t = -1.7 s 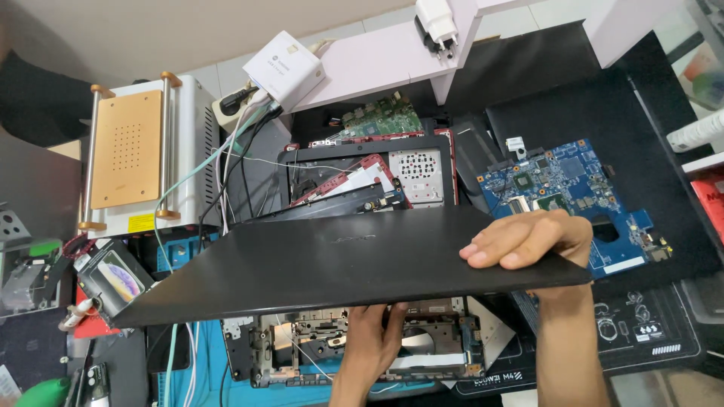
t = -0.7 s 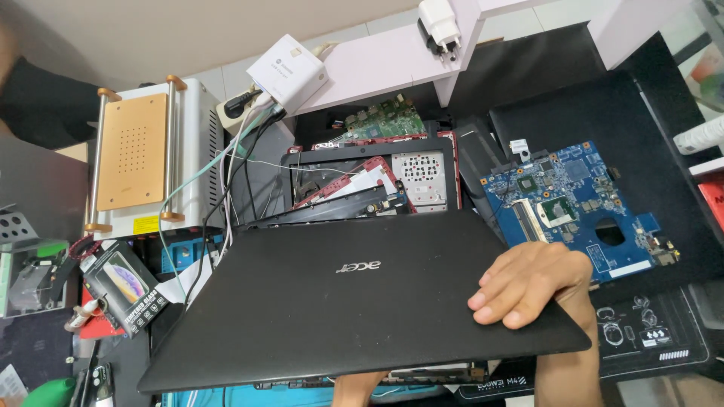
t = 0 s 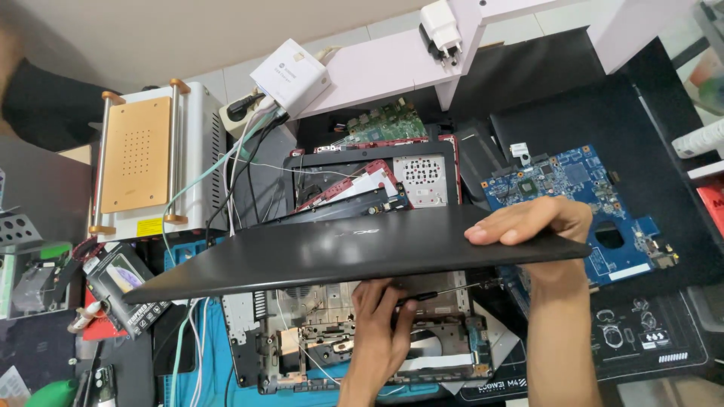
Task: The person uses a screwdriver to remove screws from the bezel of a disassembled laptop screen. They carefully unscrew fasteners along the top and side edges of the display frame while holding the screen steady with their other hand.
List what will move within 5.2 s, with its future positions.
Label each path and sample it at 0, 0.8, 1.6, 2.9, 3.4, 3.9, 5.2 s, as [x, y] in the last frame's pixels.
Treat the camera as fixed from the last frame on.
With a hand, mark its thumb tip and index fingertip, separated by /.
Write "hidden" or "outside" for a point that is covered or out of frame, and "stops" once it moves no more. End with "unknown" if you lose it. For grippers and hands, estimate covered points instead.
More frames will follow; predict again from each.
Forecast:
black Acer laptop screen lid: [360, 249] [353, 215] [354, 198] [345, 204] [355, 195] stops
black-handled screwdriver: [425, 296] [428, 297] [427, 296] [410, 285] [411, 284] [411, 284] [405, 280]
left hand: [411, 306]/[406, 296] [413, 304]/[407, 301] [414, 301]/[406, 300] [394, 292]/[391, 289] [397, 290]/[396, 288] [397, 292]/[398, 287] [392, 291]/[390, 285]
right hand: [530, 247]/[514, 234] [488, 211]/[507, 192] [482, 193]/[500, 175] [465, 194]/[474, 180] [470, 205]/[476, 195] [495, 255]/[498, 235] [479, 259]/[482, 250]

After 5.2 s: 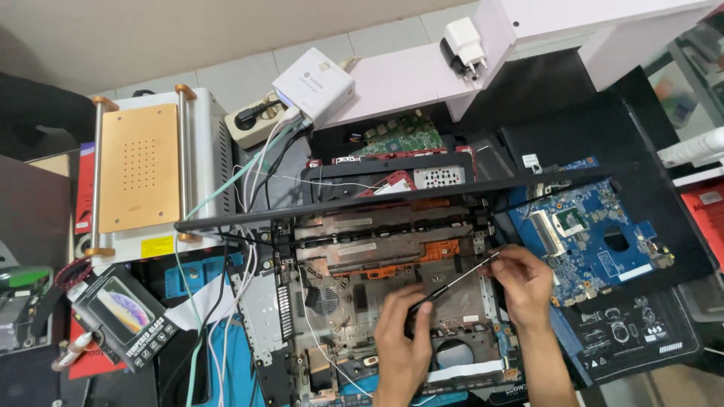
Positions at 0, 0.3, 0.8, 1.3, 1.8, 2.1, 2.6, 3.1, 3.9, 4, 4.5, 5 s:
right hand: [496, 265]/[499, 257] [496, 264]/[497, 257] [492, 270]/[491, 259] [497, 274]/[498, 265] [497, 275]/[499, 264] [494, 276]/[496, 264] [493, 276]/[496, 264] [496, 276]/[497, 263] [500, 280]/[500, 270] [500, 280]/[499, 270] [502, 276]/[500, 271] [517, 272]/[519, 266]

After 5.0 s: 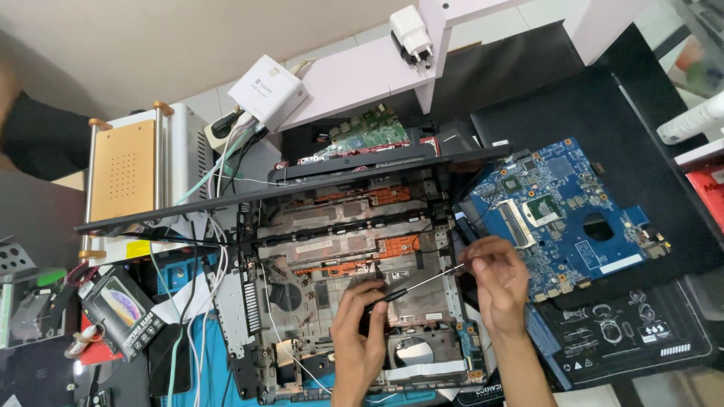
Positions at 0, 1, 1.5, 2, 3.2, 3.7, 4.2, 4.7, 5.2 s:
black Acer laptop screen lid: [324, 207] [324, 207] [324, 207] [324, 202] [323, 195] [329, 192] [332, 194] [333, 188] [339, 185]
black-handled screwdriver: [396, 294] [395, 293] [387, 289] [383, 285] [384, 289] [381, 291] [383, 269] [420, 228] [443, 213]
left hand: [382, 299]/[384, 294] [382, 299]/[384, 294] [376, 297]/[379, 294] [371, 297]/[376, 290] [374, 298]/[376, 296] [367, 305]/[367, 299] [370, 288]/[367, 264] [395, 270]/[403, 239] [425, 263]/[436, 234]
right hand: [475, 263]/[479, 257] [478, 265]/[479, 256] [482, 206]/[496, 175] [438, 193]/[436, 195] [443, 192]/[436, 183] [451, 192]/[443, 173] [454, 193]/[443, 179] [454, 189]/[438, 179] [460, 188]/[440, 173]

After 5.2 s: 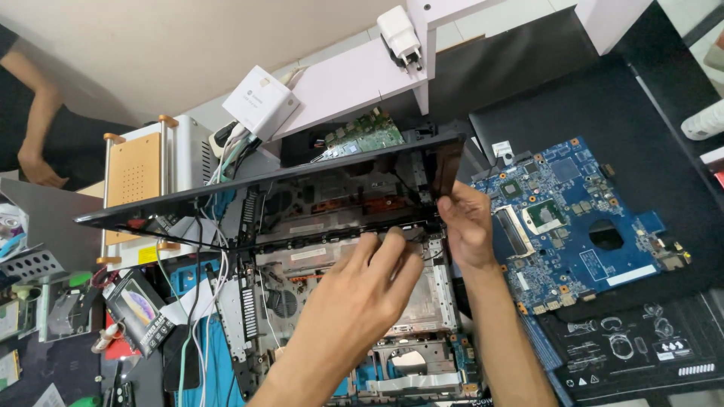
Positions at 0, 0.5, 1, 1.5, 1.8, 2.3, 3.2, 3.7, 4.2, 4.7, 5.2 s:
black-handled screwdriver: [412, 234] [419, 226] hidden hidden hidden hidden hidden [373, 251] [349, 277] stops
left hand: [393, 286]/[403, 257] [377, 268]/[385, 240] [414, 256]/[422, 227] [395, 252]/[398, 232] [412, 258]/[418, 227] [403, 253]/[406, 223] [407, 259]/[413, 232] [359, 258]/[351, 250] [328, 286]/[328, 283] stops
right hand: [443, 202]/[425, 185] [444, 198]/[428, 183] [442, 202]/[431, 188] [445, 196]/[431, 185] [442, 205]/[432, 188] [440, 197]/[430, 194] [445, 198]/[430, 188] [449, 198]/[436, 182] [454, 209]/[446, 188] [462, 228]/[462, 225] [417, 249]/[417, 235]

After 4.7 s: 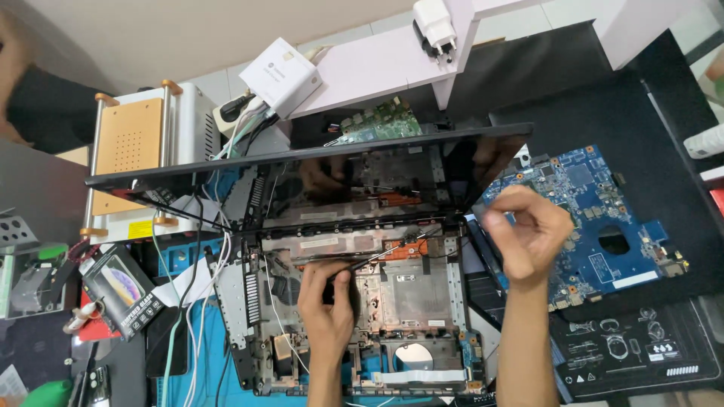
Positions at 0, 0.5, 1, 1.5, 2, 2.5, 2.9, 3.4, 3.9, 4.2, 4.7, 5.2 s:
right hand: [494, 219]/[493, 215] [443, 237]/[443, 224] [434, 243]/[433, 233] [427, 246]/[426, 234] [424, 250]/[426, 231] [428, 249]/[425, 234] [429, 251]/[425, 236] [429, 248]/[428, 237] [429, 251]/[428, 238] [430, 251]/[429, 238] [435, 236]/[428, 229] [438, 236]/[437, 223]

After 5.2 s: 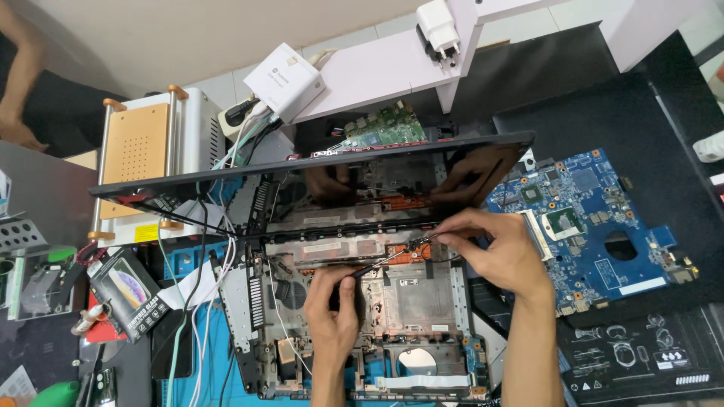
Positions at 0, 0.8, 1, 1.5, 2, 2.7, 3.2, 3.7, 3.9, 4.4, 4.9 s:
black-handled screwdriver: [364, 269] [365, 269] [366, 268] [368, 269] [367, 272] [365, 271] [366, 271] [374, 269] [388, 262] [415, 246] [447, 232]
left hand: [350, 276]/[353, 270] [350, 276]/[351, 270] [354, 277]/[353, 270] [356, 277]/[354, 268] [355, 278]/[354, 272] [352, 278]/[352, 273] [352, 278]/[351, 277] [355, 280]/[353, 273] [369, 276]/[369, 257] [388, 273]/[399, 245] [430, 278]/[441, 245]
right hand: [442, 239]/[441, 227] [442, 237]/[443, 228] [443, 237]/[444, 226] [444, 240]/[440, 229] [434, 252]/[433, 239] [437, 252]/[436, 227] [463, 211]/[463, 183] [454, 217]/[456, 200] stops

